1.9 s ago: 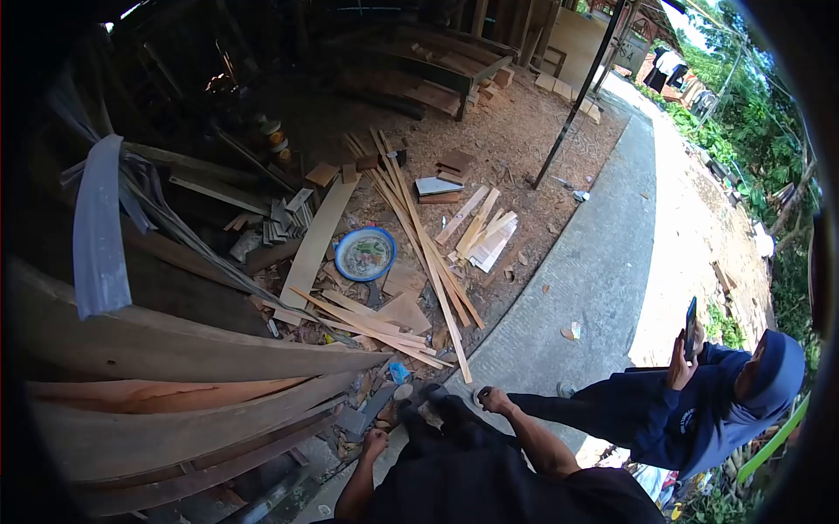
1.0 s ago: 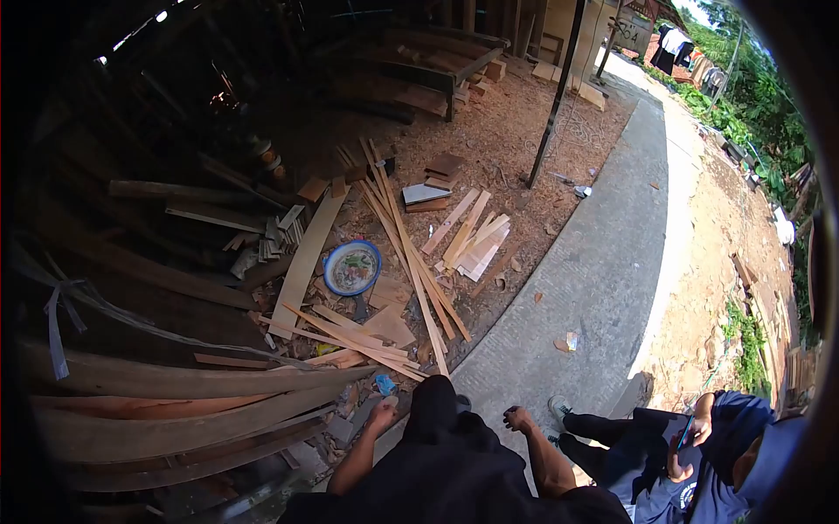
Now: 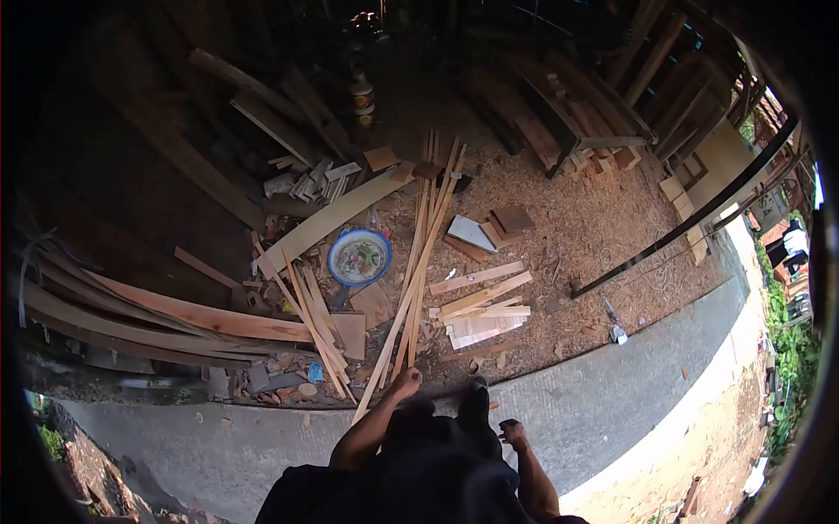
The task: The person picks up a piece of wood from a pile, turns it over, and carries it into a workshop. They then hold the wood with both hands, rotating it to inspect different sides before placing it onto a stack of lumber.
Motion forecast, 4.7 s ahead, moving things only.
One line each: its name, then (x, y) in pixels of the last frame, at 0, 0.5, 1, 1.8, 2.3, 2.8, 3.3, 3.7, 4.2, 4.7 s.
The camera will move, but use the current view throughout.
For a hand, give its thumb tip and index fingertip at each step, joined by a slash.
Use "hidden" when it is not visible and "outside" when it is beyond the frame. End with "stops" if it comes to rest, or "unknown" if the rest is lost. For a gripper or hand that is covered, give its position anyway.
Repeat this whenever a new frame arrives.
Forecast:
left hand: (419, 377)/(417, 377) (452, 405)/(452, 409) (492, 281)/(490, 281) (542, 205)/(541, 209) (522, 168)/(517, 174) (481, 128)/(481, 133) (497, 125)/(499, 131) (487, 137)/(489, 143) (464, 161)/(464, 166) (418, 168)/(421, 171)
right hand: (501, 425)/(500, 425) (562, 354)/(559, 356) (580, 247)/(578, 249) (570, 149)/(569, 153) (527, 109)/(527, 112) (478, 92)/(480, 95) (457, 89)/(459, 92) (437, 104)/(437, 106) (409, 112)/(406, 115) (368, 121)/(368, 125)

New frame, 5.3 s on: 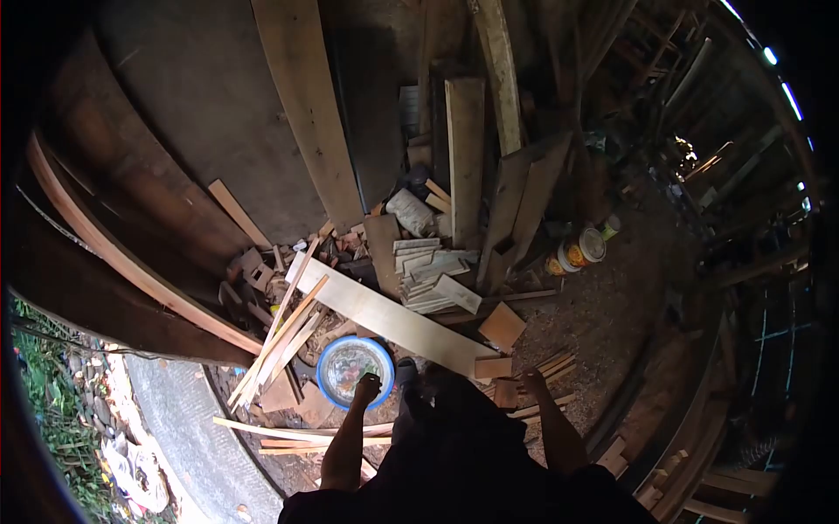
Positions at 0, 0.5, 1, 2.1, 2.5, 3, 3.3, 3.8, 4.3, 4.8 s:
short white molded board: (458, 293) (458, 293) (458, 293) (435, 294) (405, 289) (400, 293) (400, 296) (390, 301) (392, 304) (406, 322)
left hand: (379, 386)/(378, 383) (371, 382)/(371, 383) (410, 335)/(407, 332) (417, 288)/(414, 289) (412, 291)/(408, 293) (404, 296)/(400, 298) (402, 300)/(400, 304) (383, 302)/(398, 306) (397, 316)/(398, 315) (398, 335)/(399, 332)
right hand: (522, 371)/(523, 370) (496, 353)/(497, 354) (476, 337)/(478, 336) (459, 299)/(460, 300) (427, 298)/(427, 297) (422, 279)/(422, 281) (420, 278)/(419, 280) (420, 281)/(422, 283) (423, 287)/(424, 289) (415, 296)/(415, 297)

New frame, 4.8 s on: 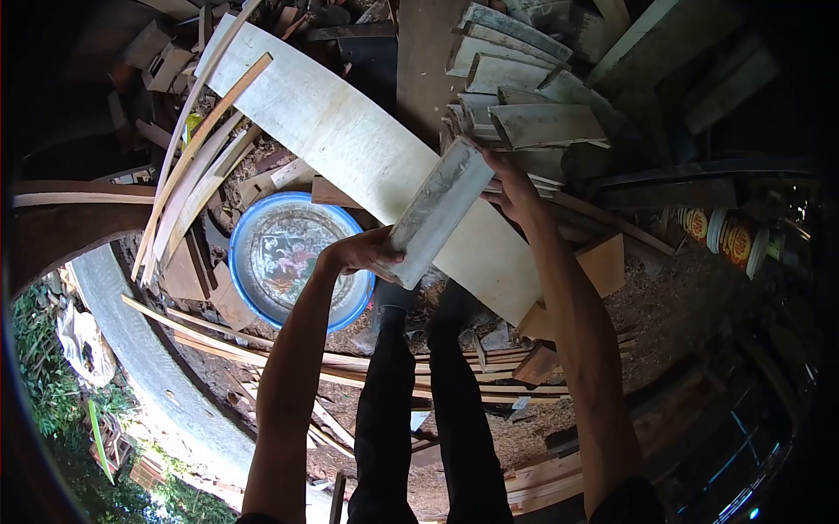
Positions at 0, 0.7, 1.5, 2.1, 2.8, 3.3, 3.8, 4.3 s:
short white molded board: (437, 212) outside hidden outside outside hidden hidden hidden
left hand: (403, 257)/(409, 232) (224, 397)/(258, 377) unknown
right hand: (489, 156)/(482, 154) (559, 473)/(581, 408) unknown

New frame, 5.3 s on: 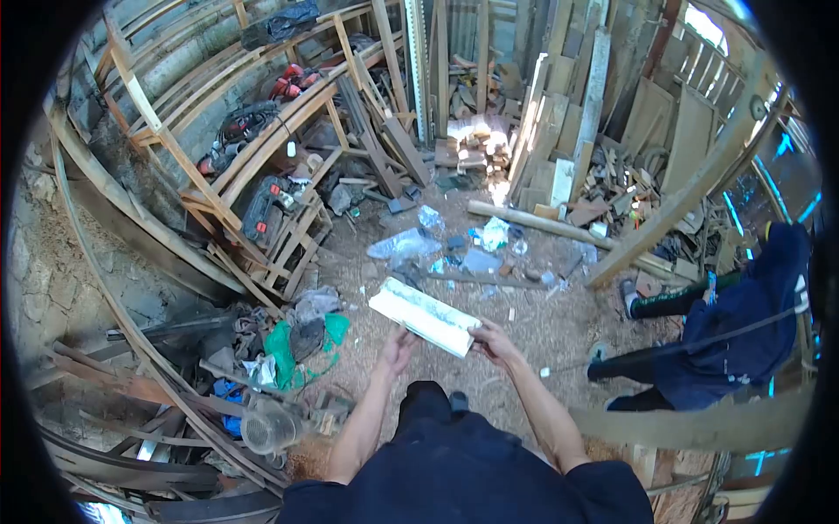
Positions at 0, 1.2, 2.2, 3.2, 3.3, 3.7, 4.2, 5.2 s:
short white molded board: (426, 316) (445, 155) (441, 115) (440, 143) (439, 150) (438, 161) (439, 162) (440, 153)
left hand: (402, 326)/(406, 319) (442, 143)/(440, 147) (435, 100)/(436, 104) (438, 141)/(437, 145) (437, 149)/(436, 153) (433, 161)/(432, 164) (433, 166)/(433, 168) (434, 153)/(434, 155)
right hand: (473, 329)/(470, 325) (455, 145)/(452, 146) (445, 104)/(443, 107) (445, 139)/(446, 142) (445, 147)/(445, 148) (442, 159)/(443, 159) (443, 164)/(440, 166) (443, 156)/(441, 157)

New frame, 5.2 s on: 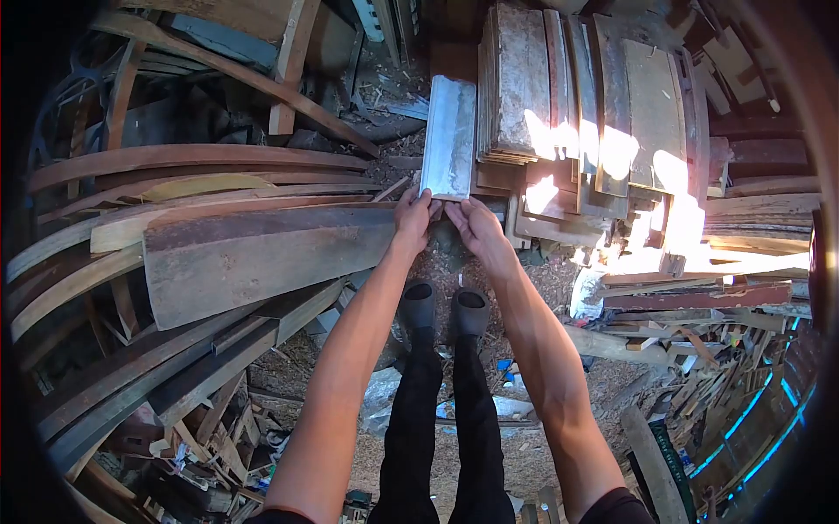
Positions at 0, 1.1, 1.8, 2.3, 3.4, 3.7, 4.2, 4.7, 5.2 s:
short white molded board: (448, 138) (455, 108) (455, 108) (455, 108) hidden hidden hidden hidden hidden
left hand: (429, 191)/(428, 187) (439, 249)/(434, 245) outside outside outside outside outside outside outside
right hand: (465, 200)/(457, 195) (489, 267)/(480, 268) (580, 486)/(576, 471) outside outside outside stops

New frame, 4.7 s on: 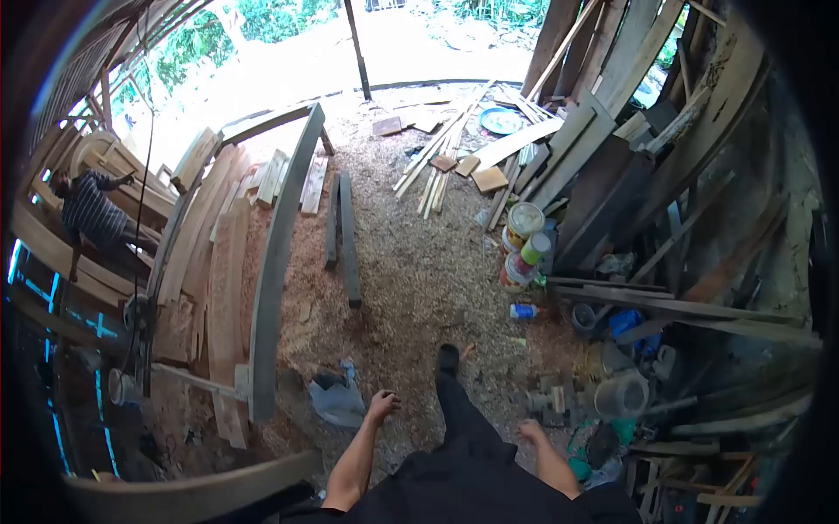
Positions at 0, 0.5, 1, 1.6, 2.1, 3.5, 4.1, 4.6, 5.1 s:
left hand: (393, 396)/(395, 394) (368, 327)/(370, 328) (367, 216)/(368, 219) (365, 138)/(365, 142) (373, 101)/(374, 105) (475, 64)/(474, 66) (508, 87)/(507, 88) (515, 113)/(514, 114) (537, 143)/(536, 145)
right hand: (518, 426)/(516, 425) (488, 283)/(487, 284) (482, 237)/(481, 240) (442, 155)/(441, 158) (437, 105)/(437, 109) (485, 97)/(486, 101) (490, 99)/(491, 104) (521, 132)/(521, 134) (542, 161)/(544, 166)

